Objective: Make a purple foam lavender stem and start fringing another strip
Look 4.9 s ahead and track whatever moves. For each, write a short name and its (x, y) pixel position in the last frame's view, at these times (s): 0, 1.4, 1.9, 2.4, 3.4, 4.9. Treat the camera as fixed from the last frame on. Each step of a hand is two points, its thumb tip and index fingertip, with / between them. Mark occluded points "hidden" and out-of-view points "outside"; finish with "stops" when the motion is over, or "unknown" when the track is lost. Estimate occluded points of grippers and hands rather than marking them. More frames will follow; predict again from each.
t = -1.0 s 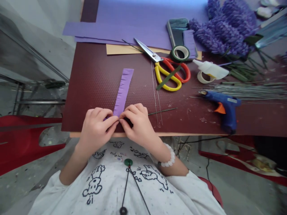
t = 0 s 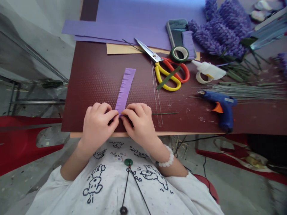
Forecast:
green wire stem: (152, 114) (153, 112) (151, 114) (152, 112) (153, 109) (157, 109)
right hand: (123, 116)/(121, 115) (123, 112)/(122, 112) (122, 116)/(122, 119) (122, 119)/(120, 118) (123, 116)/(122, 117) (120, 109)/(121, 111)

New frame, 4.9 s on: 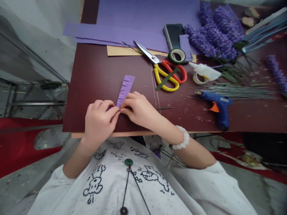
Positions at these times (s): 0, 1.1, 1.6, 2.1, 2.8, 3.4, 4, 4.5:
left hand: (117, 112)/(118, 111) (118, 107)/(119, 107) (119, 108)/(120, 106) (119, 104)/(119, 103) (121, 120)/(124, 114) (120, 110)/(120, 111) (120, 111)/(121, 106) (120, 108)/(121, 108)
right hand: (121, 109)/(121, 111) (124, 111)/(123, 113) (123, 104)/(123, 105) (123, 103)/(122, 105) (124, 109)/(124, 113) (125, 112)/(124, 113) (125, 107)/(124, 110) (126, 109)/(125, 111)

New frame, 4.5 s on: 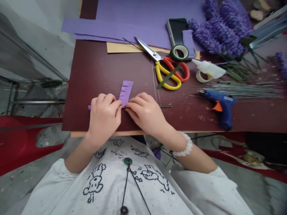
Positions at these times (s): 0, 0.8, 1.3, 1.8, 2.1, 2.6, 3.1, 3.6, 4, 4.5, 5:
fringed purple foam strip: (125, 94) (126, 91) (125, 89) (126, 90) (125, 88) (124, 85) stops
green wire stem: (162, 106) (163, 106) (161, 102) (163, 103) (162, 103) (165, 101) (167, 98) (171, 96) (163, 94) (166, 95) (163, 96)
left hand: (120, 106)/(121, 107) (120, 103)/(121, 104) (120, 100)/(120, 101) (121, 98)/(120, 100) (121, 96)/(120, 99) (121, 95)/(119, 98) (121, 94)/(120, 93) (123, 92)/(121, 96) (122, 92)/(120, 95) (123, 90)/(122, 93) (122, 92)/(122, 91)
right hand: (126, 107)/(125, 110) (126, 102)/(126, 105) (125, 101)/(126, 104) (125, 103)/(126, 103) (125, 99)/(125, 101) (126, 95)/(125, 98) (125, 94)/(125, 98) (128, 94)/(127, 95) (126, 94)/(125, 97) (126, 92)/(127, 94) (126, 91)/(126, 94)

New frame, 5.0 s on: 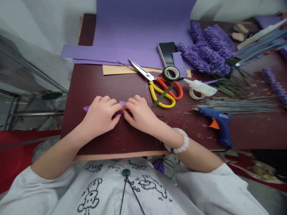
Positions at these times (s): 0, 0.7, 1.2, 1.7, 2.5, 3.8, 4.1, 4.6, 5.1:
fringed purple foam strip: (122, 105) (123, 105) (124, 105) (122, 105) (123, 107) (125, 110) (116, 109) (106, 105) (105, 110)
green wire stem: (159, 116) (159, 117) (162, 118) (162, 116) hidden hidden (161, 112) (135, 113) (139, 119)
left hand: (119, 113)/(119, 111) (120, 107)/(119, 110) (122, 107)/(121, 109) (120, 108)/(123, 106) (122, 107)/(123, 105) (123, 109)/(121, 111) (121, 107)/(121, 109) (123, 109)/(121, 111) (122, 114)/(121, 116)
right hand: (123, 111)/(124, 113) (123, 111)/(125, 114) (125, 111)/(125, 112) (125, 107)/(125, 110) (126, 106)/(126, 110) (127, 110)/(127, 110) (125, 109)/(127, 112) (140, 105)/(137, 98) (213, 123)/(227, 122)

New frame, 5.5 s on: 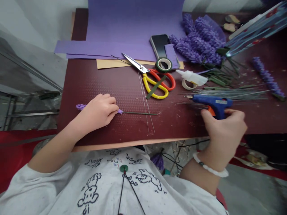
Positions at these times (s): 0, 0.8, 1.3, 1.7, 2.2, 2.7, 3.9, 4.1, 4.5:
blue hot glue gun: (215, 105) (197, 90) (192, 101) (185, 97) (190, 93) (145, 93) (143, 95) (144, 95) (148, 101)
left hand: (119, 111)/(116, 114) (118, 111)/(117, 114) (118, 111)/(117, 113) (118, 111)/(117, 113) (118, 112)/(117, 114) (117, 113)/(114, 118) (114, 114)/(114, 118) stops
right hand: (201, 113)/(220, 110) (188, 101)/(198, 93) (189, 111)/(190, 111) (182, 106)/(182, 107) (179, 106)/(195, 96) (148, 101)/(154, 101) (148, 104)/(153, 105) (149, 104)/(152, 104) (154, 108)/(151, 102)

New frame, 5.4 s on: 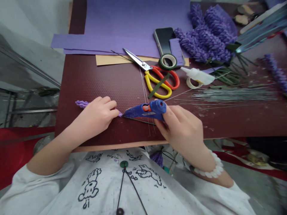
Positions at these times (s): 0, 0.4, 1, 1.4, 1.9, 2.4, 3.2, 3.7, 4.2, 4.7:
green wire stem: (133, 119) (133, 119) (134, 119) (134, 119) (130, 117) (128, 116) (127, 117) stops
blue hot glue gun: (150, 110) (157, 101) (204, 115) stops
left hand: (115, 113)/(114, 117) (115, 113)/(113, 117) (115, 114)/(115, 116) (112, 112)/(114, 116) (115, 108)/(113, 112) (116, 109)/(117, 111) (116, 114)/(120, 110) (117, 114)/(120, 115) stops
right hand: (158, 117)/(152, 103) (151, 113)/(160, 110) (195, 121)/(205, 119) (195, 117)/(210, 111) (127, 118)/(125, 117) (124, 117)/(124, 115) (123, 118)/(121, 117) (123, 119)/(121, 117) (126, 121)/(120, 117) (128, 123)/(121, 118)

